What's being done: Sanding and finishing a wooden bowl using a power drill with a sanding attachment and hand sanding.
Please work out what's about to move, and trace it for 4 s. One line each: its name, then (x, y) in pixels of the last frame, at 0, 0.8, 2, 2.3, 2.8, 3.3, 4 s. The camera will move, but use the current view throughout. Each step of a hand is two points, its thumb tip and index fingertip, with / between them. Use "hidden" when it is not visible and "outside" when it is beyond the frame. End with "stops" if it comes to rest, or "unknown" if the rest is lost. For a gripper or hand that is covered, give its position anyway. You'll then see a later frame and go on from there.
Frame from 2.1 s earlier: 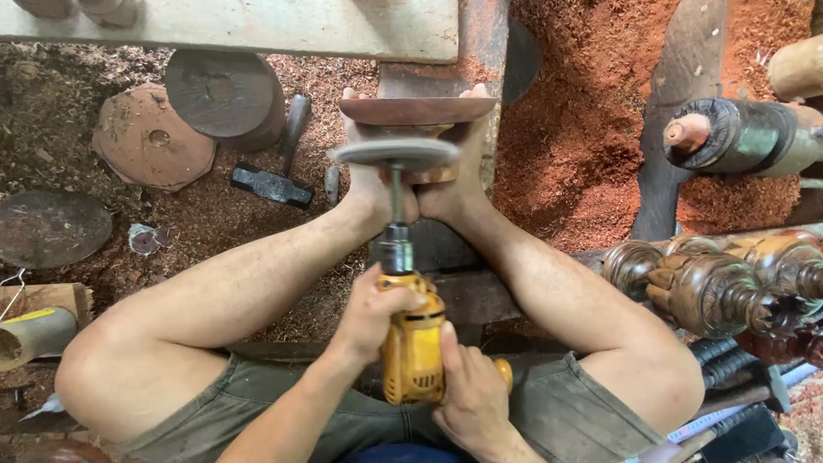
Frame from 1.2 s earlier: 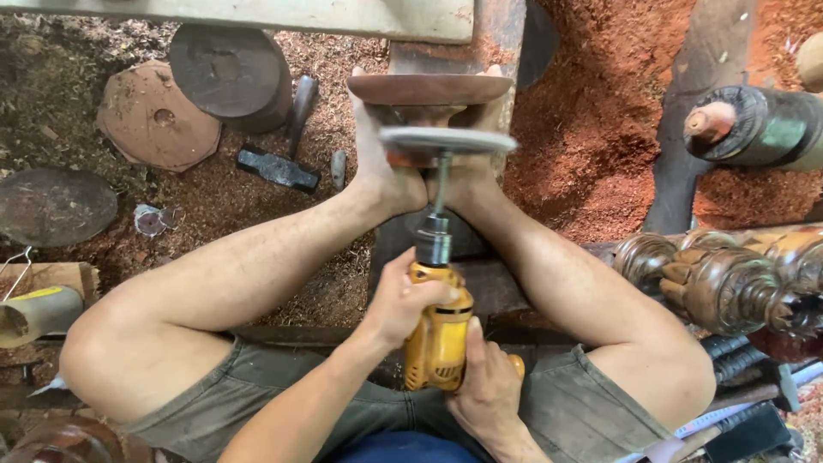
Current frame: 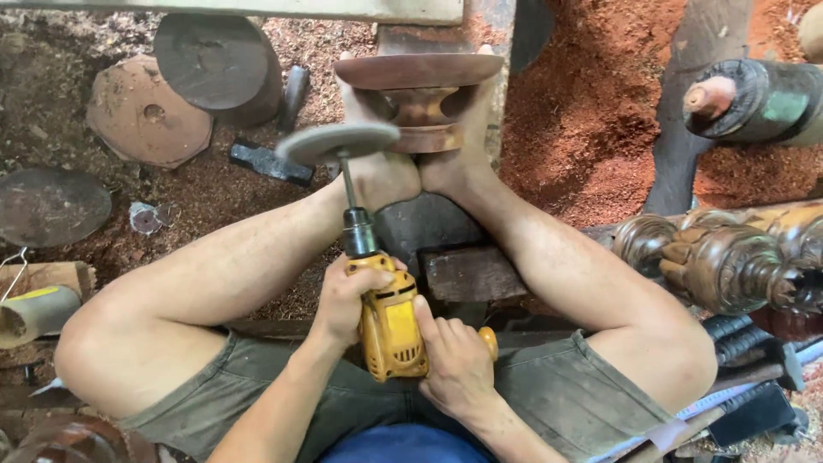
yellow power drill with sanding disc: (383, 286) (407, 285) (448, 280) (522, 270) (487, 272) (427, 264) (373, 267)
left hand: (388, 277)/(391, 261) (422, 286)/(417, 264) (460, 266)/(453, 254) (542, 248)/(525, 237) (506, 258)/(490, 242) (427, 251)/(431, 239) (376, 258)/(384, 247)
right hand: (432, 371)/(426, 297) (438, 361)/(454, 307) (490, 383)/(496, 305) (559, 369)/(577, 290) (524, 371)/(544, 292) (468, 349)/(460, 281) (425, 339)/(420, 266)

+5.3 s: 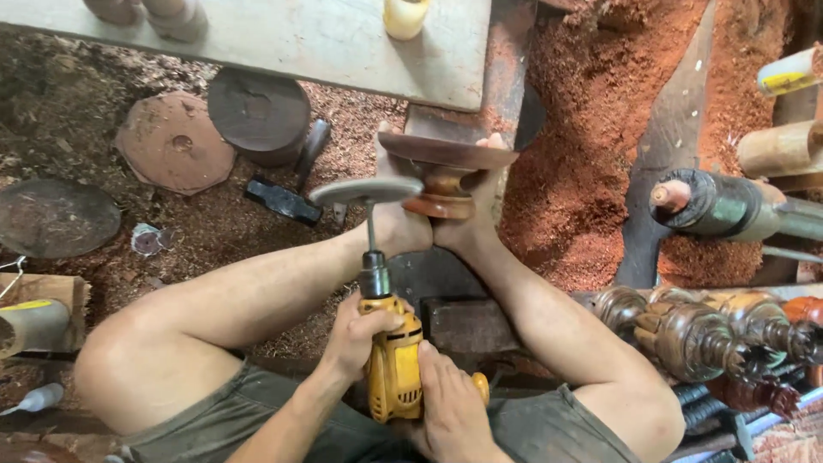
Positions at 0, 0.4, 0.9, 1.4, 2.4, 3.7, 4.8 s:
yellow power drill with sanding disc: (388, 324) (419, 323) (419, 327) (439, 333) (432, 343) (452, 342) (449, 340)
left hand: (397, 319)/(402, 315) (428, 311)/(427, 301) (432, 320)/(429, 302) (452, 324)/(448, 308) (444, 341)/(443, 320) (472, 342)/(460, 321) (469, 338)/(457, 319)
right hand: (400, 442)/(425, 347) (437, 410)/(451, 348) (441, 402)/(462, 350) (449, 412)/(467, 358) (447, 420)/(465, 367) (443, 419)/(476, 372) (436, 407)/(484, 370)

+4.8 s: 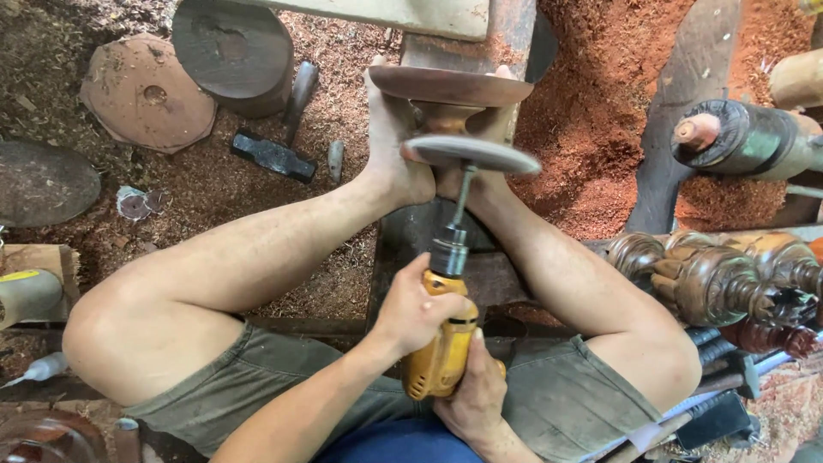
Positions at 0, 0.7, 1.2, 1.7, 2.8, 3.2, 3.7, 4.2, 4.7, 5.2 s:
yellow power drill with sanding disc: (446, 306) (429, 297) (432, 284) (436, 267) (412, 286) (405, 280) (409, 309) (334, 298) (340, 300) (378, 313)
wooden pedestal bowl: (447, 102) (447, 102) (447, 102) (447, 102) (447, 102) (447, 102) (447, 102) (455, 122) (443, 131) (450, 120)
left hand: (466, 305)/(453, 285) (439, 286)/(438, 268) (448, 276)/(440, 258) (444, 267)/(445, 245) (416, 282)/(422, 265) (408, 272)/(417, 260) (418, 306)/(420, 286) (335, 288)/(346, 272) (338, 293)/(349, 276) (383, 311)/(392, 293)
right hand: (434, 372)/(482, 336) (436, 368)/(461, 320) (444, 359)/(472, 310) (444, 342)/(457, 296) (493, 114)/(436, 123) (507, 92)/(420, 99) (500, 95)/(420, 99) (383, 128)/(391, 62) (490, 128)/(472, 111) (430, 348)/(453, 261)

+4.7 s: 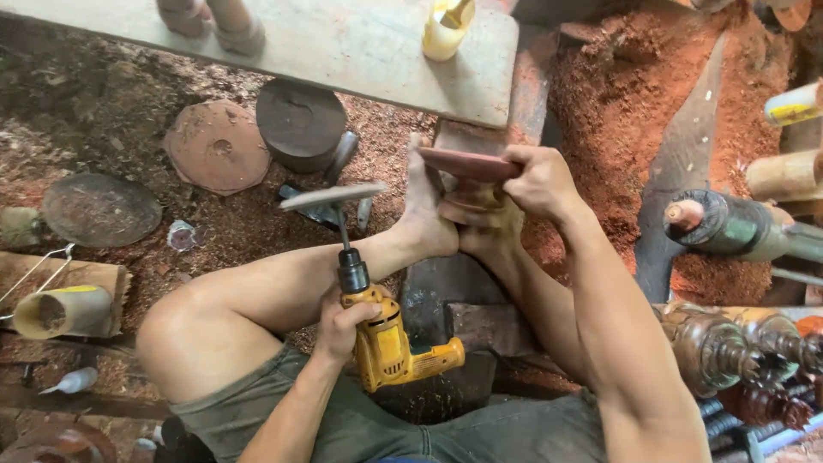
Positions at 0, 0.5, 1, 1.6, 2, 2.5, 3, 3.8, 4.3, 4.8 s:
yellow power drill with sanding disc: (374, 314) (408, 327) (476, 328) (460, 325) (471, 333) (447, 333) (478, 339) (476, 338) (463, 341) (487, 321)
left hand: (374, 306)/(383, 293) (414, 325)/(421, 311) (491, 317)/(486, 303) (472, 319)/(471, 304) (478, 325)/(482, 313) (456, 329)/(463, 318) (494, 331)/(493, 322) (492, 333)/(487, 318) (473, 332)/(474, 316) (506, 318)/(497, 305)
right hand: (512, 178)/(496, 164) (454, 362)/(479, 282) (485, 408)/(514, 353) (479, 404)/(499, 345) (496, 421)/(513, 354) (479, 414)/(487, 349) (494, 428)/(514, 364) (485, 415)/(514, 364) (473, 410)/(502, 363) (478, 399)/(519, 355)

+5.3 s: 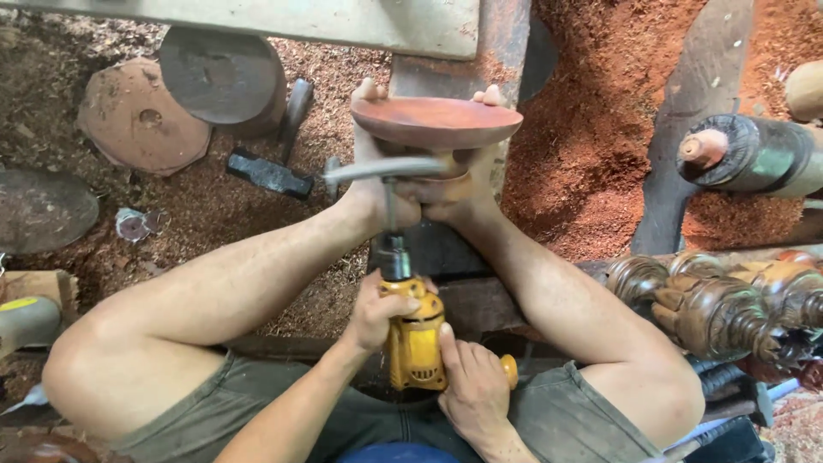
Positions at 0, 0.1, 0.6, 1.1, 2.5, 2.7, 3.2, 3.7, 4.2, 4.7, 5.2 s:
yellow power drill with sanding disc: (411, 306) (431, 308) (424, 311) (410, 313) (339, 311) (321, 322) (342, 322) (372, 319) (417, 307) (410, 336) (394, 346)
left hand: (411, 304)/(424, 287) (434, 305)/(443, 283) (428, 314)/(434, 287) (411, 310)/(423, 291) (342, 306)/(356, 288) (319, 327)/(327, 296) (343, 326)/(353, 299) (373, 322)/(383, 298) (417, 308)/(423, 291) (407, 346)/(415, 310) (388, 357)/(392, 324)
right hand: (454, 373)/(449, 324) (463, 377)/(469, 329) (457, 385)/(459, 335) (448, 396)/(447, 337) (396, 355)/(395, 279) (383, 148)/(385, 99) (475, 158)/(456, 133) (437, 313)/(439, 242) (459, 371)/(443, 323) (457, 387)/(455, 337) (433, 360)/(438, 307)

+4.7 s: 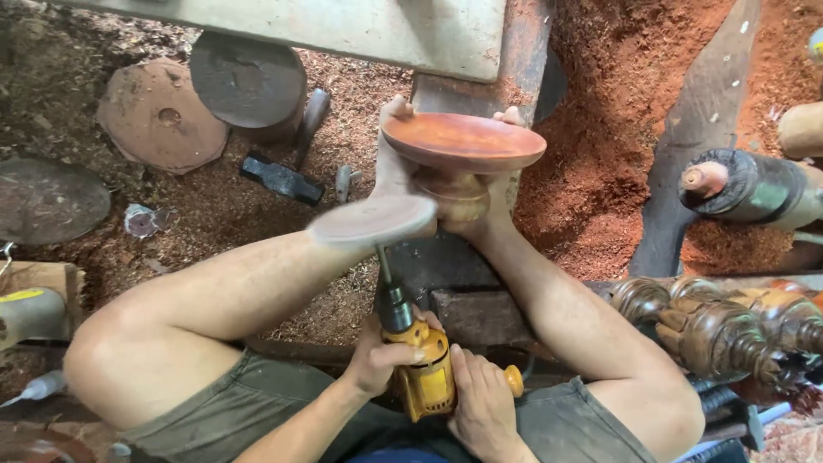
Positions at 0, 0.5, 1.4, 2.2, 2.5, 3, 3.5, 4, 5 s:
yellow power drill with sanding disc: (414, 345) (401, 353) (478, 374) (479, 398) (493, 371) (441, 370) (303, 443) (259, 459) (397, 422)
left hand: (413, 354)/(420, 320) (399, 363)/(402, 332) (456, 402)/(469, 359) (472, 431)/(491, 390) (491, 401)/(501, 357) (457, 385)/(464, 346) outside/(303, 450) outside/(237, 462) (404, 458)/(417, 420)
right hand: (457, 397)/(458, 346) (438, 368)/(442, 317) (470, 126)/(404, 116) (528, 430)/(520, 377) (537, 349)/(521, 321) (479, 404)/(497, 342) (368, 429)/(357, 404) (379, 433)/(332, 396) (370, 231)/(444, 171)

